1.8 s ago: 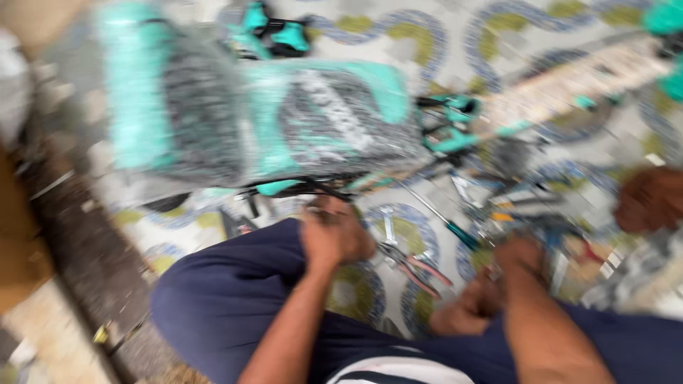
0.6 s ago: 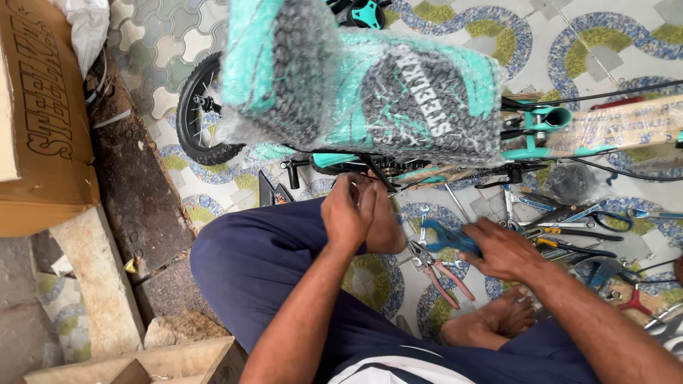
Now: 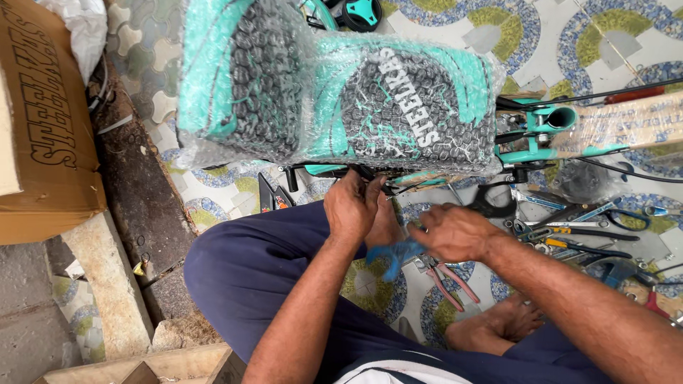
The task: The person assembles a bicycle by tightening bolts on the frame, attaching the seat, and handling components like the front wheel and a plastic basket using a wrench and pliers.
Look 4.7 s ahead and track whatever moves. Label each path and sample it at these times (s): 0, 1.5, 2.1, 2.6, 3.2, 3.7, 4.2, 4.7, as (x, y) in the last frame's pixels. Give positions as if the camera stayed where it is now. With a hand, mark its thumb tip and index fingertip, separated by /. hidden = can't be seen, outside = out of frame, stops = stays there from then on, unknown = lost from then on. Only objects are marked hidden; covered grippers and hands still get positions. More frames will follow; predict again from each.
teal children's bicycle with basket: (491, 123) (493, 131) (494, 129) (499, 124) (498, 128) (502, 128) (500, 134) (500, 134)
large blue and black wrench: (443, 227) (458, 213) (443, 227) (440, 240) (438, 229) (453, 222) (481, 243) (483, 254)
left hand: (383, 177)/(366, 183) (388, 179)/(371, 183) (388, 178)/(371, 183) (389, 176)/(372, 178) (388, 178)/(372, 179) (389, 178)/(371, 182) (383, 198)/(360, 181) (374, 206)/(382, 205)
right hand: (423, 243)/(416, 218) (443, 221)/(445, 212) (422, 231)/(429, 218) (417, 247)/(421, 228) (431, 228)/(428, 210) (432, 227)/(433, 209) (444, 251)/(457, 227) (394, 248)/(387, 238)

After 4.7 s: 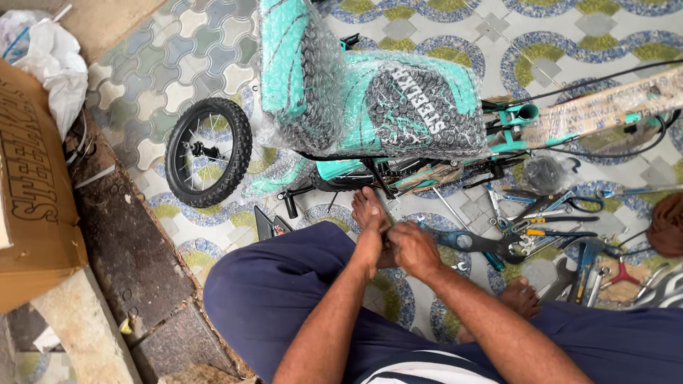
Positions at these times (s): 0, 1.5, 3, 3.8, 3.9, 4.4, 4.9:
teal children's bicycle with basket: (480, 130) (489, 129) (483, 123) (458, 120) (460, 120) (462, 116) (460, 113)
large blue and black wrench: (478, 243) (478, 243) (478, 243) (460, 228) (446, 222) (441, 193) (426, 206)
left hand: (373, 209)/(378, 211) (380, 195)/(380, 194) (383, 202)/(379, 184) (369, 177)/(361, 170) (368, 177)/(358, 173) (369, 169)/(354, 168) (370, 171)/(359, 171)
right hand: (398, 244)/(390, 236) (396, 203)/(390, 209) (451, 246)/(450, 246) (453, 237)/(446, 223) (451, 227)/(436, 214) (442, 193)/(430, 182) (431, 201)/(423, 194)

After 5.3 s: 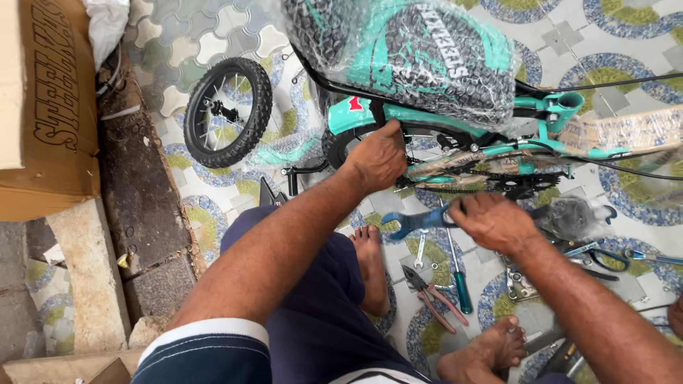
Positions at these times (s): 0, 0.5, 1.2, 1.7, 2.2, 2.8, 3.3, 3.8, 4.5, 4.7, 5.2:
teal children's bicycle with basket: (512, 126) (513, 129) (509, 139) (533, 147) (522, 153) (535, 147) (536, 148) (534, 148) (536, 148) (536, 153) (557, 160)
large blue and black wrench: (464, 217) (463, 204) (463, 231) (529, 264) stops
small metal bolt: hidden hidden hidden hidden (423, 221) (425, 203) (418, 206) (421, 202) (420, 202) (422, 205) hidden
left hand: (392, 165)/(380, 160) (391, 166)/(379, 159) (391, 176)/(381, 170) (405, 190)/(399, 177) (407, 191)/(405, 183) (424, 195)/(417, 180) (422, 191)/(414, 181) (419, 190)/(412, 182) (418, 192)/(414, 180) (420, 196)/(419, 182) (427, 202)/(420, 187)
right hand: (466, 221)/(456, 208) (463, 209)/(459, 200) (471, 232)/(467, 224) (465, 271)/(454, 257) (419, 227)/(423, 223) (418, 204)/(425, 203) (423, 204)/(419, 205) (419, 203)/(419, 204) (427, 204)/(412, 207) (427, 207)/(414, 210) (429, 211)/(415, 208)

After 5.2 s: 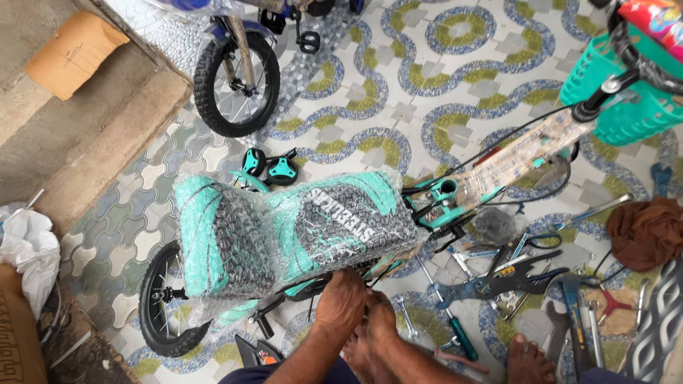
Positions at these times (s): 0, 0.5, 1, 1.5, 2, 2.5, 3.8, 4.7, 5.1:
teal children's bicycle with basket: (427, 213) (427, 212) (429, 214) (431, 219) (423, 231) (438, 212) (475, 117) (471, 70) (474, 130)
left hand: (360, 295)/(349, 284) (361, 300)/(353, 288) (359, 302)/(352, 292) (361, 303)/(355, 292) (413, 315)/(406, 297) (314, 276)/(273, 282) (327, 227)/(318, 233) (614, 82)/outside outside
right hand: (370, 297)/(359, 299) (375, 293)/(359, 292) (370, 294)/(353, 296) (385, 289)/(379, 303) (536, 212)/(531, 207) (537, 161)/(516, 164) (491, 31)/outside (435, 98)/(446, 46) (411, 124)/(416, 88)

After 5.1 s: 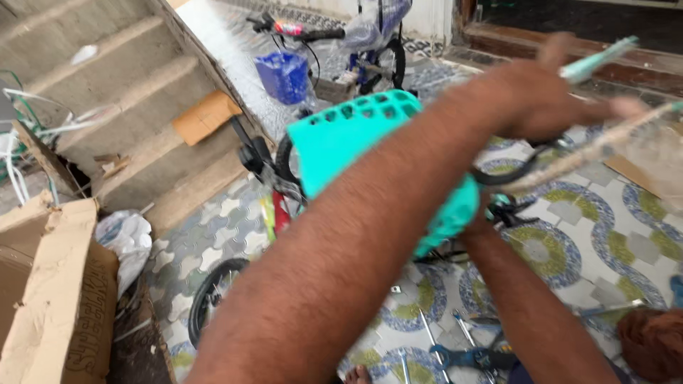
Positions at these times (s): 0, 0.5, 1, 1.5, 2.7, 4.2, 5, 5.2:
teal children's bicycle with basket: (448, 203) (475, 223) (486, 247) (502, 248) (458, 261) stops
clear plastic wrap: (656, 176) (656, 176) (656, 176) (656, 176) (381, 302) (344, 361) (255, 315) hidden
left hand: (640, 116)/(566, 30) (511, 126)/(525, 106) (615, 139)/(644, 105) (454, 167)/(432, 118) (394, 357)/(360, 271) (316, 345)/(353, 346) (272, 343)/(264, 320) (381, 322)/(359, 290)
right hand: (423, 198)/(432, 172) (490, 258)/(493, 256) (458, 240)/(443, 237) (502, 233)/(501, 223) (495, 288)/(512, 279) (337, 372)/(336, 345) (443, 334)/(447, 327) (436, 308)/(438, 302)

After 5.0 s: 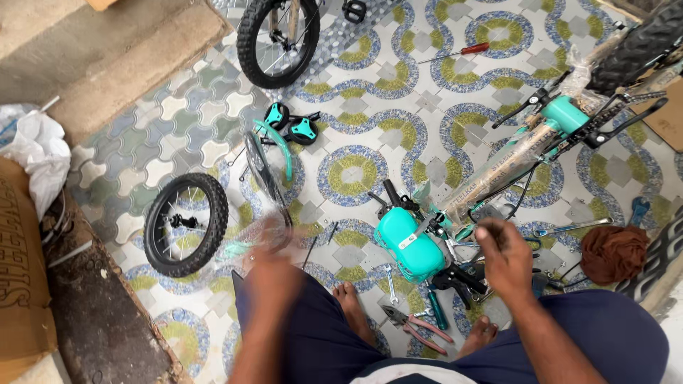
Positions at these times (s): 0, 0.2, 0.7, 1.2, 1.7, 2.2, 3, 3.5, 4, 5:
teal children's bicycle with basket: (512, 165) (512, 165) (513, 147) (503, 143) (475, 157) (510, 141) (501, 136) (502, 138) (503, 143) (502, 144)
metal socket wrench: hidden hidden hidden hidden hidden hidden (463, 193) (477, 220) (475, 203) (487, 235)
left hand: (289, 259)/(273, 239) (410, 227)/(380, 198) (414, 224)/(391, 208) (411, 224)/(402, 229) (418, 219)/(402, 208) (435, 223)/(409, 200) (445, 216)/(418, 192) (447, 217)/(420, 195) stops
right hand: (478, 231)/(479, 224) (461, 209)/(459, 202) (431, 212)/(424, 202) (430, 206)/(423, 199) (461, 286)/(461, 278) (402, 290)/(395, 277) (475, 198)/(477, 189) (494, 236)/(491, 221) (507, 224)/(484, 192) (493, 247)/(499, 252)

